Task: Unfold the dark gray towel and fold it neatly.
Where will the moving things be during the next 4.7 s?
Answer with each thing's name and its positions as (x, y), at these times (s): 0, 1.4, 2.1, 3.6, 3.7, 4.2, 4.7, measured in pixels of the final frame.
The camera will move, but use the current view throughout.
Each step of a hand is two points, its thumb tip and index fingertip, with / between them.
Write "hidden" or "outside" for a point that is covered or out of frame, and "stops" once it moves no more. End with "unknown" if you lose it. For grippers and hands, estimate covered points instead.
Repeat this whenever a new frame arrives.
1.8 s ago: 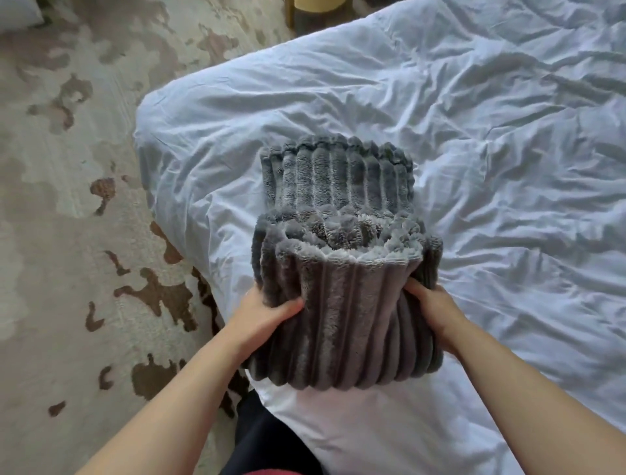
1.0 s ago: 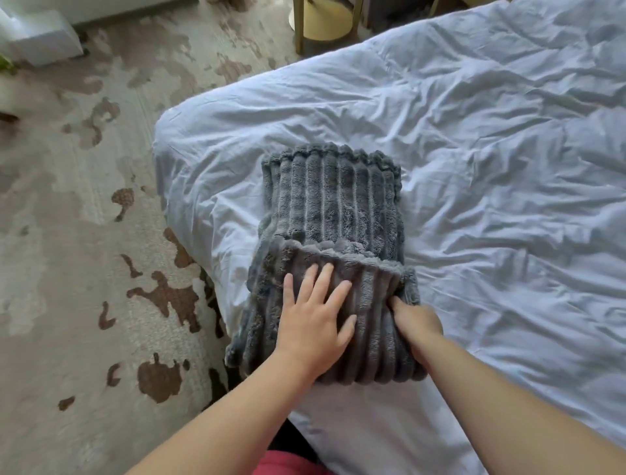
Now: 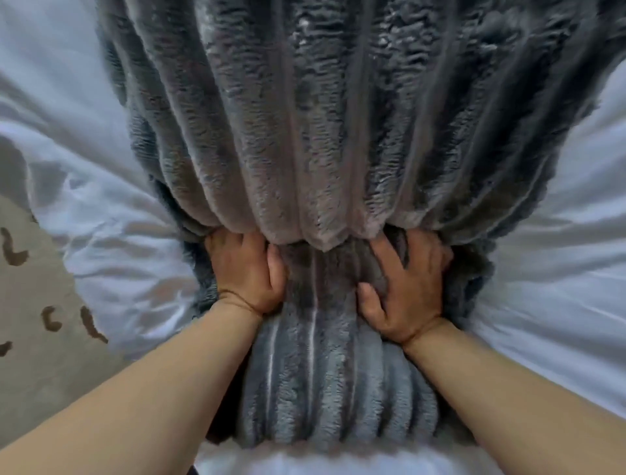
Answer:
dark gray ribbed towel: (328, 230) (351, 310) (361, 284) outside (313, 406) (346, 282) (343, 219)
left hand: (272, 236)/(259, 228) outside/(387, 419) (464, 429)/(407, 255) unknown
right hand: (359, 263)/(367, 218) outside (415, 473)/outside unknown

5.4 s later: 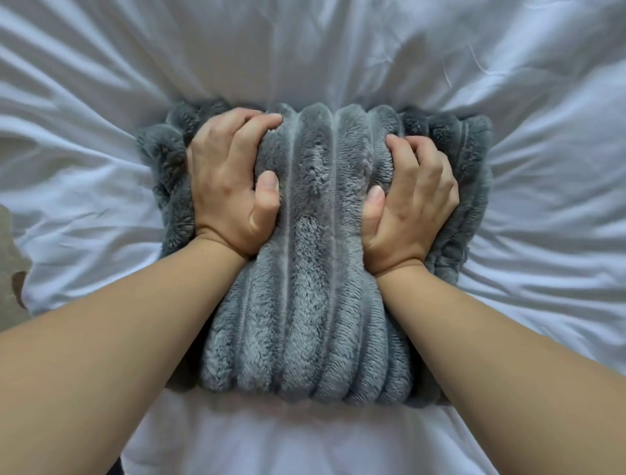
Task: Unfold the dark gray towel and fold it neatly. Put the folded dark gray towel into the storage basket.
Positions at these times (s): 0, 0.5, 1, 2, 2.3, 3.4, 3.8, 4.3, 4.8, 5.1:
dark gray ribbed towel: (315, 250) (319, 288) (332, 336) (327, 260) (354, 329) (335, 296) (339, 306) hidden hidden hidden
left hand: (274, 158)/(273, 119) (272, 167)/(274, 101) (171, 285)/(135, 178) (219, 216)/(190, 149) (104, 218)/(33, 73) (258, 237)/(206, 137) (201, 271)/(195, 209) unknown
right hand: (377, 179)/(394, 137) (406, 201)/(423, 134) (512, 239)/(528, 152) (450, 182)/(458, 132) (616, 226)/outside (478, 280)/(507, 238) (541, 314)/(455, 269) unknown

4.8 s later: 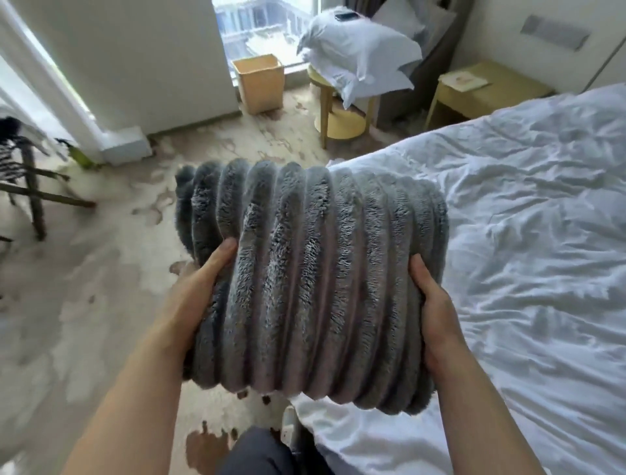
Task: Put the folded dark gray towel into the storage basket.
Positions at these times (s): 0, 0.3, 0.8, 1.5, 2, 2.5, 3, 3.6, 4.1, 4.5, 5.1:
dark gray ribbed towel: (313, 284) (199, 252) (156, 140) (192, 44) (232, 14) outside (252, 2) (260, 67) (261, 87) (259, 79) (259, 82)
left hand: (230, 242)/(237, 250) (106, 226)/(134, 229) (97, 116)/(123, 137) (160, 22)/(169, 42) outside/(219, 12) outside outside/(239, 8) (244, 64)/(244, 76) (246, 84)/(245, 95) (246, 76)/(241, 82) (259, 89)/(252, 78)
right hand: (406, 258)/(386, 266) (270, 206)/(273, 222) (191, 101)/(205, 126) (217, 20)/(224, 39) outside/(260, 14) outside outside/(269, 5) (265, 55)/(270, 63) (268, 77)/(275, 84) (267, 73)/(276, 78) (266, 85)/(260, 77)

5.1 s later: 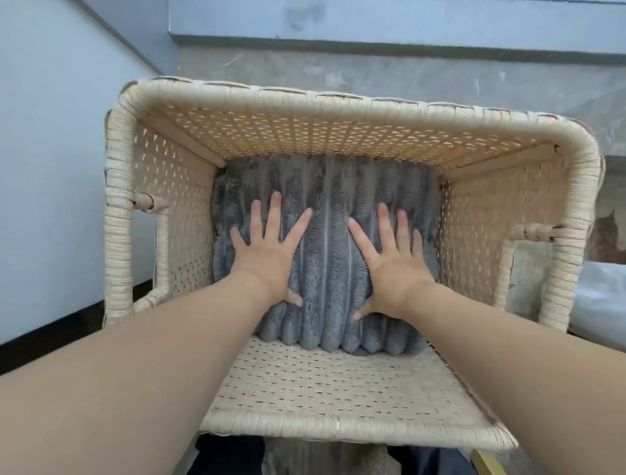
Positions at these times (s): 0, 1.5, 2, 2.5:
dark gray ribbed towel: (328, 253) (327, 235) (327, 244) (324, 248)
left hand: (305, 302)/(302, 202) (285, 252)/(272, 253) (278, 248)/(227, 231) (308, 198)/(295, 174)

